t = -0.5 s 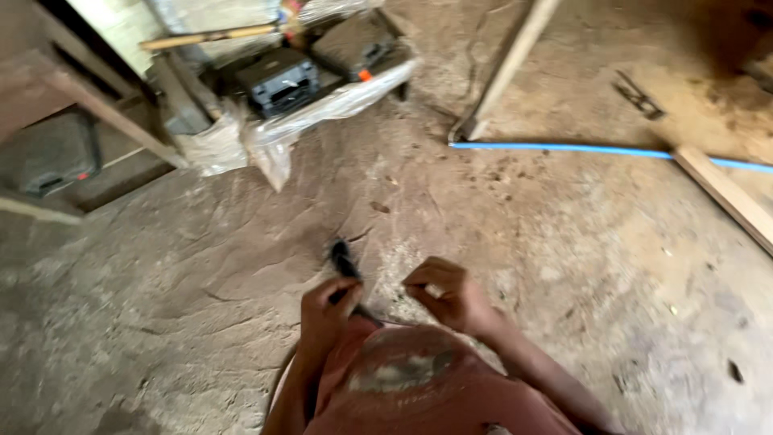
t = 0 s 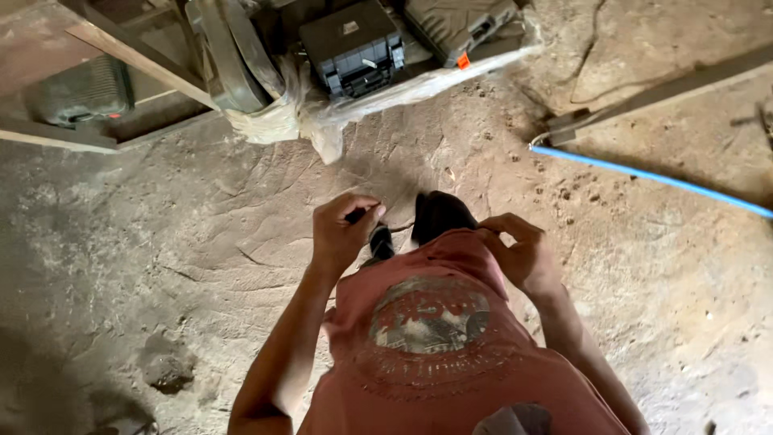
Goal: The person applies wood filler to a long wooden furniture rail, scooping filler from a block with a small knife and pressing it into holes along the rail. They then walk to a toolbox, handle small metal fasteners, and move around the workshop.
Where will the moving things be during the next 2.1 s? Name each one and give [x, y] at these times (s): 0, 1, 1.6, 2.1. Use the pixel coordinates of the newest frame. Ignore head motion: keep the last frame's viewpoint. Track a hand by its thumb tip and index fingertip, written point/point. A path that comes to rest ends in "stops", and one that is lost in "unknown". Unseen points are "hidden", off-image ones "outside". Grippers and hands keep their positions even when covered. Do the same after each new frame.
olive-gray plastic tool case with orange latch: [459, 21] outside outside outside
left hand: [380, 208]/[377, 205] [421, 43]/[418, 44] [417, 50]/[414, 53] [421, 33]/[420, 34]
right hand: [482, 235]/[482, 224] [466, 5]/outside [466, 1]/outside [479, 26]/[485, 22]

